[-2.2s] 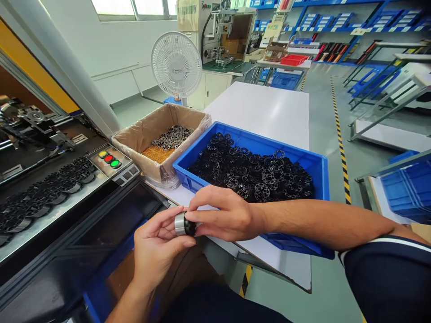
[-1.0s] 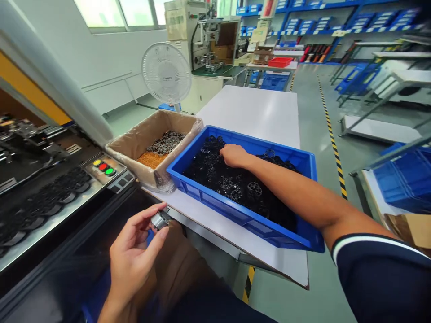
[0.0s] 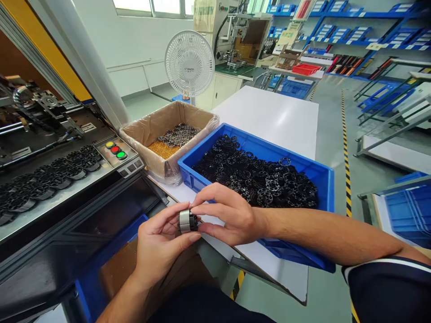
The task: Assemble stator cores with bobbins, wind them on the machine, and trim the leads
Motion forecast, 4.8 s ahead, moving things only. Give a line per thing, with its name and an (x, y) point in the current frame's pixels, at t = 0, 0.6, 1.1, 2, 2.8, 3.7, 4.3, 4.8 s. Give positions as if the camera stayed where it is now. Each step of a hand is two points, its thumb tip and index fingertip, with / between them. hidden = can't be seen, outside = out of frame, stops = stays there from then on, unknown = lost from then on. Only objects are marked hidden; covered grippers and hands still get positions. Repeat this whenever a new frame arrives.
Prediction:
silver stator core: (185, 221) (185, 220) (183, 221) (188, 218) outside hidden hidden hidden
black plastic bobbin: (194, 222) (193, 222) (193, 223) (193, 223) outside hidden hidden hidden
left hand: (202, 233)/(190, 204) (203, 234)/(191, 202) (201, 233)/(191, 203) (187, 222)/(189, 201) outside (173, 146)/(172, 142) (180, 135)/(178, 134) (184, 227)/(180, 197)
right hand: (200, 228)/(194, 216) (203, 223)/(195, 221) (203, 226)/(192, 221) (196, 222)/(190, 202) (208, 178)/(205, 171) (220, 187)/(219, 192) (219, 171)/(215, 172) (204, 204)/(197, 204)

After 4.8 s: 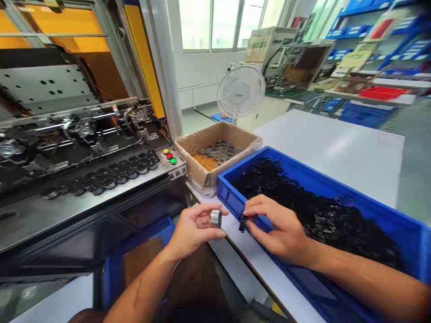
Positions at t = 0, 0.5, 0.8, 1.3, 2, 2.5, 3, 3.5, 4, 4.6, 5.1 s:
silver stator core: (215, 218) (235, 232) (231, 228) (230, 227) (232, 229) (223, 211) (217, 219) (230, 224) (227, 228) (227, 229) (233, 232)
black plastic bobbin: (243, 223) (246, 235) (242, 231) (241, 230) (240, 233) (222, 216) (213, 221) hidden hidden hidden hidden
black plastic bobbin: hidden hidden hidden hidden hidden hidden hidden (239, 225) (239, 229) (239, 230) (242, 236)
left hand: (228, 235)/(224, 207) (249, 252)/(245, 219) (246, 246)/(240, 215) (243, 241)/(237, 212) (245, 245)/(239, 214) (223, 216)/(220, 200) (226, 228)/(223, 204) (245, 237)/(239, 208) (246, 248)/(234, 215) (245, 247)/(235, 214) (250, 253)/(244, 218)
right hand: (249, 219)/(244, 217) (252, 233)/(247, 231) (245, 239)/(240, 222) (243, 236)/(239, 220) (245, 243)/(241, 223) (271, 183)/(270, 180) (264, 182)/(266, 182) (243, 232)/(243, 233) (242, 239)/(239, 222) (242, 240)/(240, 224) (244, 246)/(242, 228)

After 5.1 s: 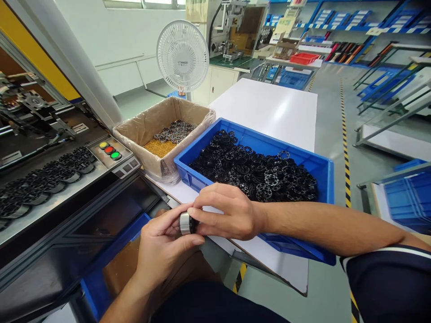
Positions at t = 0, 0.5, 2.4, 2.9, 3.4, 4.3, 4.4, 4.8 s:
silver stator core: (185, 223) outside hidden hidden hidden hidden hidden hidden
silver stator core: hidden hidden hidden (147, 184) (181, 218) stops
left hand: (205, 237)/(193, 204) outside unknown
right hand: (196, 234)/(191, 217) (197, 215)/(187, 205) (223, 176)/(217, 182) (209, 171)/(202, 170) (198, 213)/(193, 212) (195, 230)/(190, 213) (195, 231)/(191, 212) (196, 236)/(191, 210)

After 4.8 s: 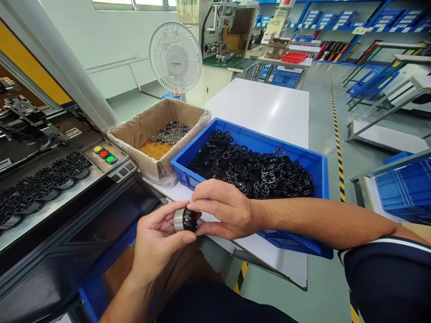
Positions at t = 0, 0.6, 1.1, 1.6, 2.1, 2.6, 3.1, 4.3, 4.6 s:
silver stator core: (179, 221) (180, 221) (180, 223) (185, 225) (164, 204) (172, 213) (161, 218) (179, 222) (180, 223)
black plastic bobbin: (190, 220) (190, 221) (190, 223) (194, 225) (166, 210) (168, 217) (155, 221) hidden hidden
left hand: (198, 235)/(188, 202) (200, 234)/(187, 202) (199, 236)/(187, 203) (203, 241)/(191, 207) (164, 207)/(164, 191) (181, 222)/(172, 197) (175, 225)/(166, 201) (197, 233)/(187, 204) (197, 235)/(187, 206)
right hand: (197, 237)/(190, 211) (196, 230)/(190, 213) (197, 231)/(190, 217) (197, 239)/(193, 214) (230, 142)/(230, 141) (225, 157)/(226, 154) (217, 156)/(219, 157) (194, 232)/(189, 217) (195, 238)/(190, 216)

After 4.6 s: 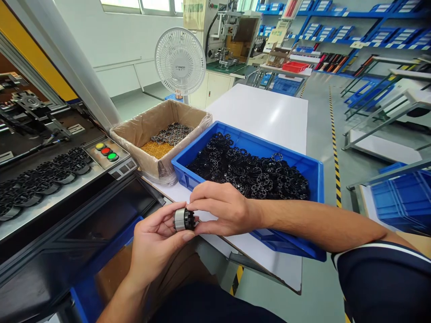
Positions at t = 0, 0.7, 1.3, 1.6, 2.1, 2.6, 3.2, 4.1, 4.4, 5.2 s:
black plastic bobbin: (190, 220) (186, 221) (187, 225) (187, 222) (184, 224) (188, 225) (190, 228) (184, 229) stops
left hand: (196, 232)/(187, 203) (186, 231)/(183, 199) (186, 229)/(182, 202) (186, 226)/(186, 201) (181, 226)/(185, 207) (185, 227)/(183, 203) (191, 231)/(190, 208) (184, 233)/(180, 208) (176, 229)/(178, 211) (179, 231)/(176, 207)
right hand: (193, 235)/(189, 213) (193, 232)/(181, 198) (189, 231)/(179, 206) (188, 235)/(177, 207) (188, 229)/(178, 213) (188, 231)/(177, 207) (191, 231)/(176, 209) (192, 228)/(181, 216) (190, 234)/(191, 213) (190, 239)/(183, 217)

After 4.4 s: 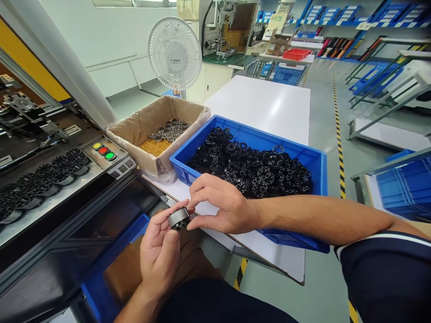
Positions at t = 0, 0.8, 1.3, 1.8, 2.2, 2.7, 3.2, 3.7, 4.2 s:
silver stator core: (178, 218) (176, 219) (180, 219) (182, 218) (181, 223) (180, 220) (176, 220) (179, 225) (180, 232)
black plastic bobbin: (181, 224) (183, 224) (184, 225) (185, 223) (184, 229) (186, 224) (177, 227) (181, 232) (188, 233)
left hand: (175, 226)/(176, 208) (178, 228)/(174, 204) (174, 231)/(172, 210) (179, 227)/(180, 209) (179, 233)/(177, 211) (188, 227)/(176, 210) (172, 227)/(174, 210) (176, 237)/(175, 214) (192, 241)/(180, 216)
right hand: (189, 231)/(189, 210) (189, 236)/(181, 214) (189, 231)/(176, 211) (186, 233)/(176, 211) (188, 232)/(178, 214) (192, 227)/(193, 222) (185, 237)/(174, 197) (188, 234)/(180, 217) (193, 232)/(188, 225)

